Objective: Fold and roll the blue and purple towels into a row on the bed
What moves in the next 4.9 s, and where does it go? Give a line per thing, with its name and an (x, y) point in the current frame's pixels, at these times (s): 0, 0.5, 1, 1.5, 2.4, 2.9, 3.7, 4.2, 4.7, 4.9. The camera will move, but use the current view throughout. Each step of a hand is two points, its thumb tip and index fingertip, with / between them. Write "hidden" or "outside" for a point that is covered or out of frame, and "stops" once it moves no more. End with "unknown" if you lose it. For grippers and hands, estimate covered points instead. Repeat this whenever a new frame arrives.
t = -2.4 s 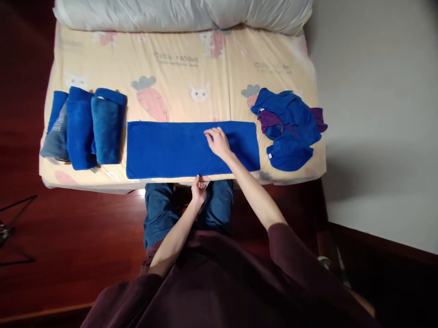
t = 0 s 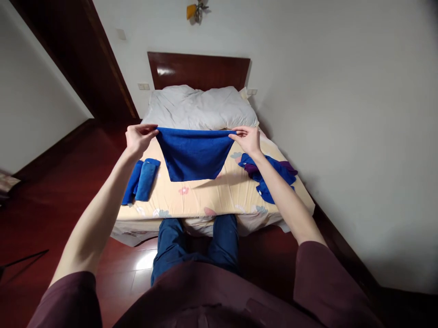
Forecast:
blue towel: (196, 152) (192, 161) (198, 184) (195, 216) (196, 186) (197, 187) (198, 194) stops
left hand: (160, 131)/(154, 127) (156, 136)/(153, 132) (158, 180)/(156, 176) (163, 180)/(163, 177) (177, 203)/(176, 201) (175, 205)/(173, 202) (177, 209)/(172, 206) (181, 185)/(176, 184) (182, 172)/(177, 170) (181, 172)/(178, 170)
right hand: (228, 135)/(231, 131) (228, 141)/(231, 138) (238, 181)/(240, 176) (230, 182)/(232, 178) (216, 201)/(219, 202) (218, 204)/(222, 204) (220, 209)/(226, 209) (214, 183)/(221, 184) unknown

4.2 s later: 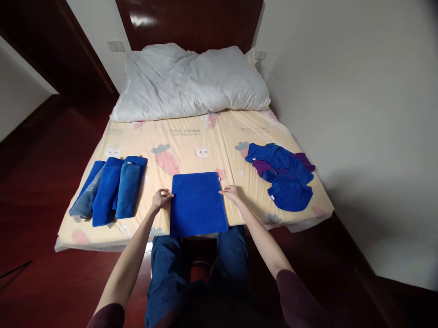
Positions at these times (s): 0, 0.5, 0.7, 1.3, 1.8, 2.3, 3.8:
blue towel: (198, 204) (198, 203) (199, 203) (198, 205) (195, 195) (195, 194) (194, 205)
left hand: (174, 195)/(168, 192) (174, 175)/(169, 172) (174, 174)/(169, 171) (178, 177)/(176, 177) (176, 168)/(176, 164) (186, 180)/(182, 172) (169, 230)/(170, 226)

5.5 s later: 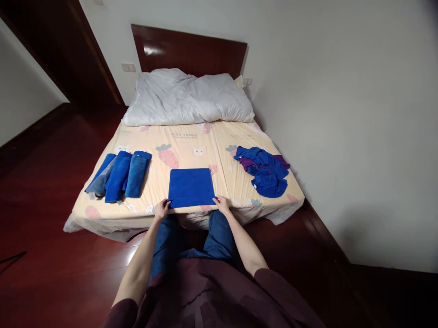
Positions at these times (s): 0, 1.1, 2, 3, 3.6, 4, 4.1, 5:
left hand: (170, 201)/(171, 202) (171, 198)/(170, 199) (184, 208)/(183, 197) (168, 214)/(175, 205) (167, 209)/(170, 205) (169, 204)/(168, 205) (168, 203)/(168, 204) (169, 206)/(165, 197)
right hand: (212, 196)/(215, 201) (213, 194)/(213, 200) (204, 206)/(203, 196) (214, 209)/(207, 203) (216, 207)/(211, 203) (212, 200)/(218, 207) (213, 199)/(218, 207) (215, 203)/(217, 195)

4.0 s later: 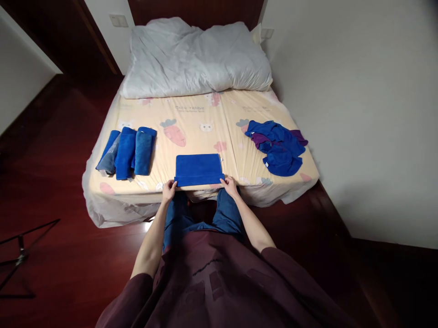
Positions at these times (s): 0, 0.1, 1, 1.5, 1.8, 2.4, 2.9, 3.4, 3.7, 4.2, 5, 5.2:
left hand: (177, 182)/(176, 182) (177, 181)/(176, 182) (177, 184)/(173, 175) (187, 186)/(191, 176) (183, 182)/(190, 174) (179, 191)/(185, 179) (179, 179)/(178, 177) (177, 178)/(172, 173) (180, 181)/(179, 171) (181, 180)/(186, 172) (178, 178)/(176, 177) (177, 177)/(176, 177)
right hand: (221, 178)/(227, 185) (221, 177)/(227, 184) (224, 181)/(226, 173) (213, 183)/(209, 175) (218, 178)/(212, 175) (224, 184)/(217, 177) (222, 175)/(226, 182) (223, 175)/(225, 177) (222, 179)/(222, 170) (220, 175)/(214, 169) (222, 176)/(225, 180) (222, 175)/(222, 177)

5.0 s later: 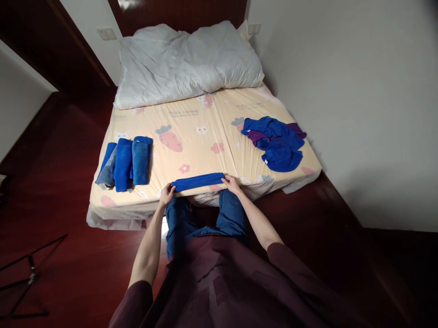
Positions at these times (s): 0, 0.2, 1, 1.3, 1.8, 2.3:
left hand: (176, 185)/(175, 184) (176, 184)/(175, 184) (193, 191)/(195, 179) (182, 194)/(181, 182) (194, 189)/(192, 191) (184, 175)/(185, 180)
right hand: (221, 178)/(224, 182) (221, 178)/(222, 180) (201, 188)/(199, 178) (215, 185)/(212, 175) stops

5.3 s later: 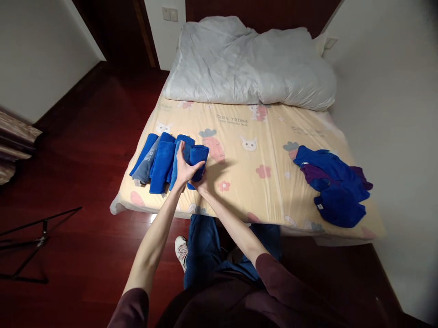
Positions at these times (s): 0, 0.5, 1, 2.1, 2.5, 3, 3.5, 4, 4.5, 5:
blue towel: (198, 162) (200, 157) (194, 152) (192, 160) stops
blue towel: (339, 206) (339, 206) (339, 206) (339, 206) (338, 202) (283, 210) (243, 225) (236, 230) (238, 235) (245, 248)
left hand: (204, 162)/(185, 142) (210, 163)/(213, 157) (200, 154)/(203, 147) (217, 246)/(218, 240) (218, 248)/(218, 241) (224, 250)/(223, 243) (235, 245)/(228, 241) (231, 252)/(227, 239) (218, 251)/(215, 241) (225, 314)/(235, 284)

